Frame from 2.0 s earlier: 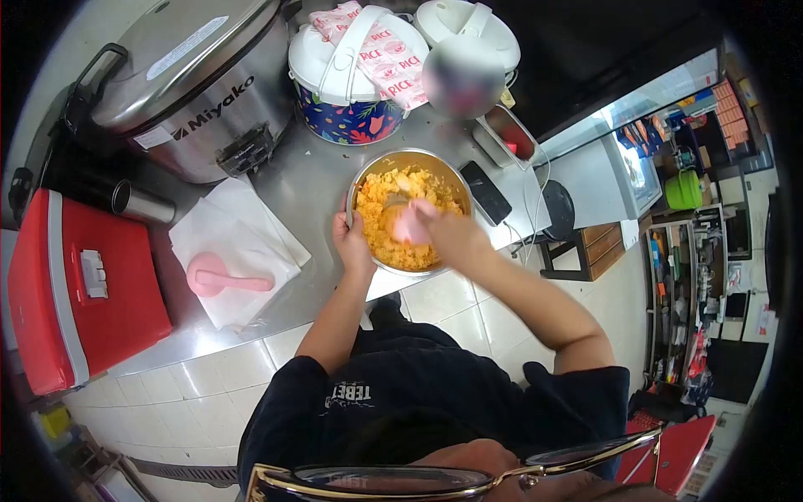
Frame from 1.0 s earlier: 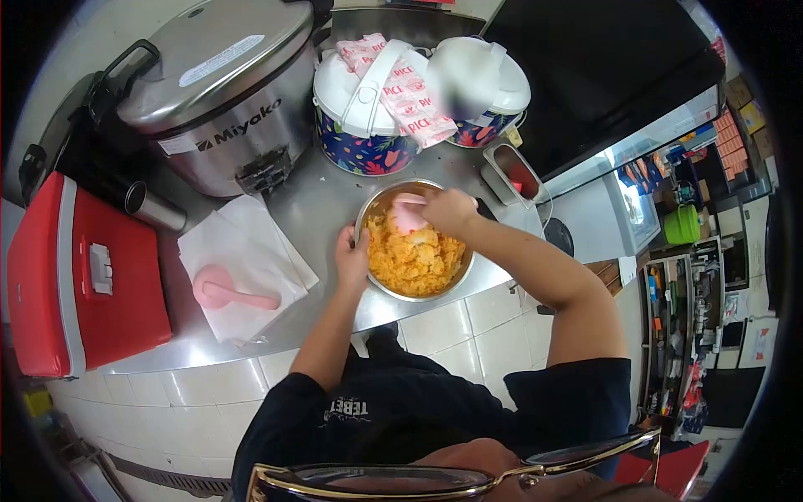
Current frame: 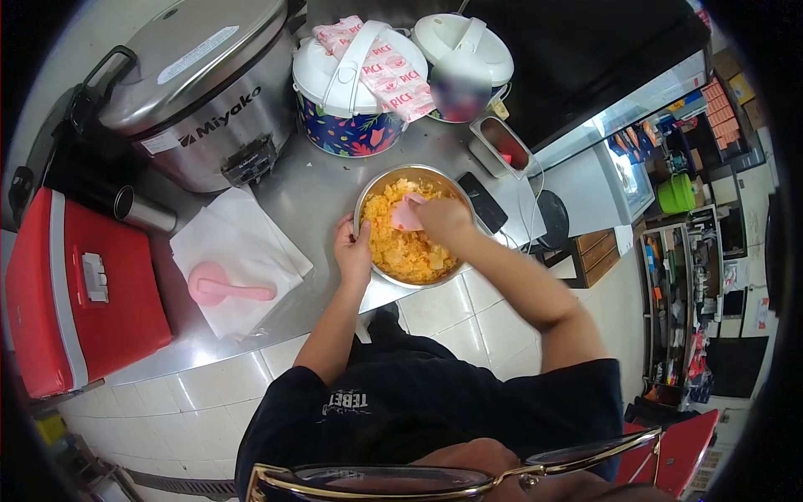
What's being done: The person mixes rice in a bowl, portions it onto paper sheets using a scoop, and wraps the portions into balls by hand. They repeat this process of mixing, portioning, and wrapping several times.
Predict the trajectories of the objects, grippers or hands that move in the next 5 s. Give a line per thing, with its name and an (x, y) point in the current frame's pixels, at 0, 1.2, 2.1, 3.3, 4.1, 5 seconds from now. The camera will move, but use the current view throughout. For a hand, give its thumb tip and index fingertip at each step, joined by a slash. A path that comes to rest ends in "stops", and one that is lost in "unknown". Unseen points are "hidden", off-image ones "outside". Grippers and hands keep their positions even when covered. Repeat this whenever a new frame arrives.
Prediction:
pink rice scoop, orange-stained: (408, 212) (425, 214) (410, 234) (424, 209) (396, 231) (392, 225)
left hand: (366, 219)/(360, 234) (365, 231)/(368, 241) (366, 227)/(366, 233) (361, 218)/(358, 232) (348, 198)/(343, 212) (353, 196)/(352, 209)
right hand: (429, 217)/(415, 193) (435, 233)/(433, 202) (424, 249)/(410, 225) (448, 233)/(434, 197) (420, 228)/(406, 217) (416, 226)/(406, 213)

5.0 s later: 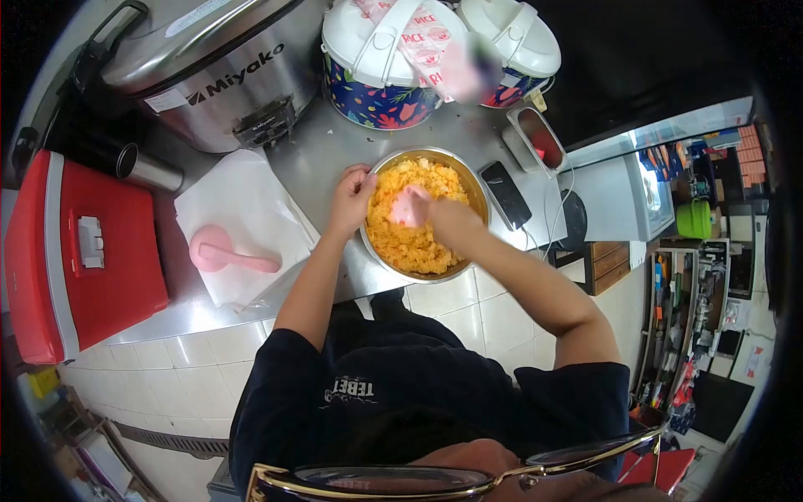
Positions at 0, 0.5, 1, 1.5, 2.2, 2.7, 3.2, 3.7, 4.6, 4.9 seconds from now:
pink rice scoop, orange-stained: (412, 207) (424, 219) (431, 232) stops
clean pink rice scoop: (222, 252) (222, 252) (222, 252) (222, 252) (222, 252) (222, 252) (222, 252) (222, 252) (208, 256) (261, 220)
left hand: (375, 173)/(371, 186) (366, 172)/(374, 173) (328, 358)/(324, 349) (355, 365)/(340, 358) (326, 417)/(309, 407) (335, 404)/(323, 391) (394, 297)/(384, 260) unknown
right hand: (439, 214)/(429, 198) (454, 225)/(438, 199) (468, 354)/(467, 341) (503, 205)/(523, 174) (488, 362)/(477, 350) (465, 327)/(462, 321) (476, 428)/(447, 416) (477, 493)/outside (219, 274)/(197, 249) (274, 241)/(251, 215)

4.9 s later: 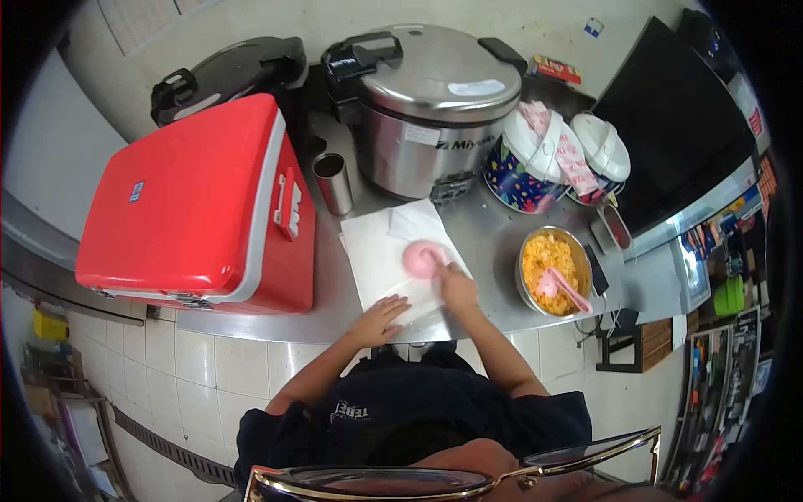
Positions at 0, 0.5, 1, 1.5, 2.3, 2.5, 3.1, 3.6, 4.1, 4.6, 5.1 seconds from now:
steel bowl of orange rice: (553, 271) (553, 271) (553, 271) (553, 271) (552, 272) (555, 271) (572, 273) (569, 268) (572, 268) (557, 263) (557, 263)
pink rice scoop, orange-stained: (556, 285) (556, 285) (556, 285) (550, 280) (543, 270) (560, 270) (567, 268) (560, 268) (559, 264) (570, 247) (450, 264)
clean pink rice scoop: (425, 260) (451, 255) (461, 271) (478, 273) stops
round portion of orange rice: hidden hidden hidden hidden hidden hidden hidden hidden hidden (569, 241) (446, 260)
left hand: (400, 326)/(409, 303) (409, 281)/(411, 277) (436, 242)/(438, 218) (508, 254)/(512, 243) (513, 235)/(529, 235) (514, 234)/(533, 234) (547, 242)/(559, 234) (538, 236)/(553, 229) (550, 238)/(561, 230) (511, 229)/(514, 223) (395, 242)/(401, 226)
right hand: (443, 276)/(433, 250) (470, 274)/(467, 246) (475, 293)/(469, 264) (573, 293)/(569, 265) (558, 291)/(559, 272) (572, 293)/(576, 265) (575, 290)/(580, 263) (573, 298)/(580, 262) (571, 285)/(578, 259) (585, 267)/(580, 258) (464, 291)/(454, 286)

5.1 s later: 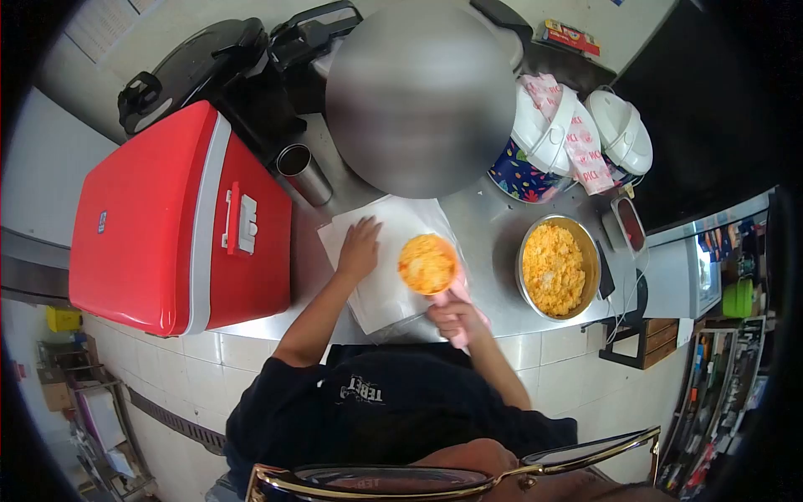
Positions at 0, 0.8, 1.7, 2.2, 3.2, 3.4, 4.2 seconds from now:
pink rice scoop, orange-stained: (430, 269) (399, 262) (552, 259) stops
clean pink rice scoop: (459, 290) (459, 290) (474, 260) outside hidden hidden hidden
round portion of orange rice: (427, 264) hidden (394, 258) stops
left hand: (374, 238)/(380, 221) (377, 317)/(387, 306) (385, 307)/(385, 299) (385, 302)/(385, 298) (365, 311)/(369, 306) (356, 273)/(360, 273) (387, 280)/(404, 263)
right hand: (441, 304)/(431, 296) (410, 285)/(415, 275) (482, 282)/(495, 257) (476, 26)/outside (443, 294)/(439, 290) (439, 260)/(437, 264) (409, 229)/(405, 214)

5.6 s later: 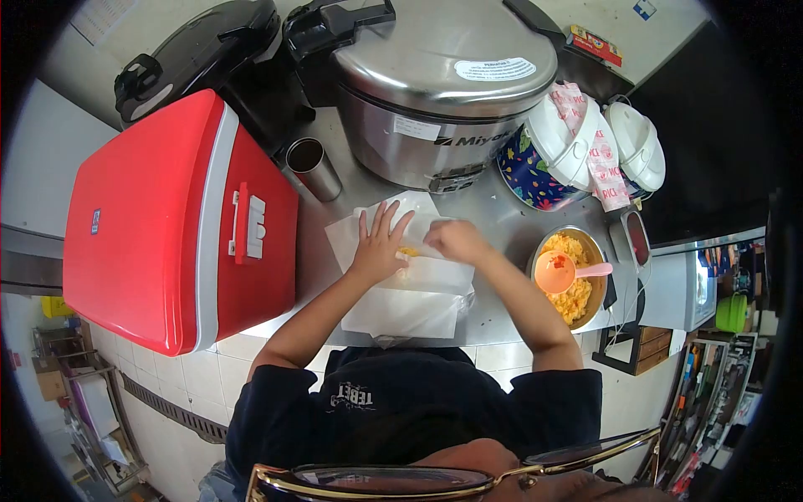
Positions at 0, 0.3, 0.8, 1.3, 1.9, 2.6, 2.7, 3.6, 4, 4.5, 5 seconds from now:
white paper sheet: (410, 255) (409, 270) (404, 272) (404, 264) (407, 270) (425, 274) (426, 274) (426, 277) (439, 296) hidden hidden
white paper sheet: (401, 310) (401, 310) (401, 310) (401, 310) (401, 310) (401, 310) (401, 310) (373, 275) (389, 266) (402, 260) (406, 254)
round portion of orange rice: (408, 256) (408, 271) (404, 272) (405, 263) (408, 269) (424, 273) (426, 273) (426, 277) hidden hidden hidden
left hand: (406, 257)/(410, 214) (377, 272)/(387, 262) (374, 283)/(377, 276) (383, 258)/(381, 243) (385, 271)/(387, 265) (416, 278)/(417, 272) (420, 276)/(418, 259) (401, 296)/(404, 269) (424, 271)/(432, 247) (456, 327)/(474, 307) (545, 230)/(547, 224)
right hand: (433, 247)/(430, 239) (436, 288)/(431, 280) (437, 291)/(431, 282) (428, 262)/(431, 247) (429, 266)/(432, 260) (439, 243)/(426, 253) (440, 248)/(427, 252) (425, 255)/(430, 262) (434, 272)/(455, 273) (598, 271)/(601, 256) (587, 308)/(588, 280)

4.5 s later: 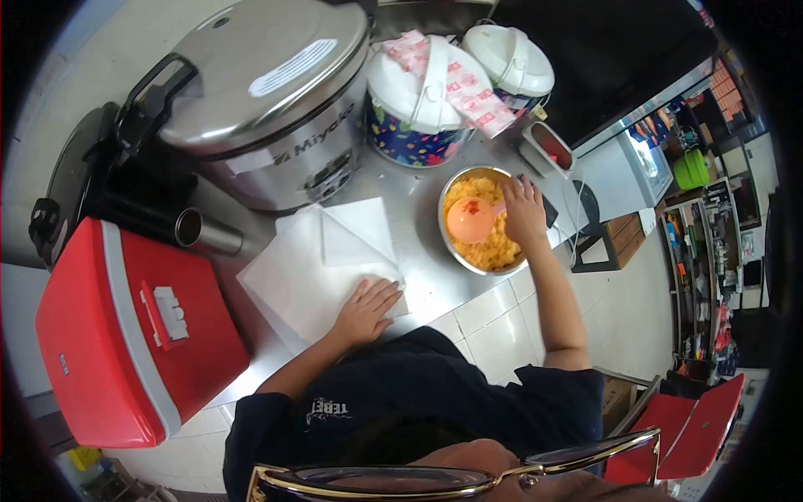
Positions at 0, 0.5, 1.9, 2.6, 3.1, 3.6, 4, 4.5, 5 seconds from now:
steel bowl of orange rice: (487, 221) (489, 220) (500, 216) (499, 213) (500, 213) (502, 216) (498, 212) (487, 210) (487, 210)
pink rice scoop, orange-stained: (477, 218) (479, 226) (480, 216) (481, 216) (489, 211) (479, 220) (477, 218) (435, 229) (338, 276)
white paper sheet: (314, 279) (321, 269) (321, 269) (321, 269) (321, 269) (321, 269) (321, 269) (316, 296) (312, 285)
left hand: (392, 317)/(400, 290) (438, 185)/(441, 177) (434, 200)/(459, 183) (443, 201)/(460, 182) (446, 199)/(460, 180) (455, 204)/(463, 183) (446, 199)/(457, 179) (362, 325)/(362, 320) (316, 324)/(319, 312)
right hand: (513, 198)/(509, 183) (519, 239)/(508, 212) (501, 242)/(494, 205) (504, 240)/(495, 212) (506, 240)/(504, 203) (502, 251)/(496, 217) (499, 249)/(496, 214) (453, 262)/(441, 258) (353, 302)/(345, 300)

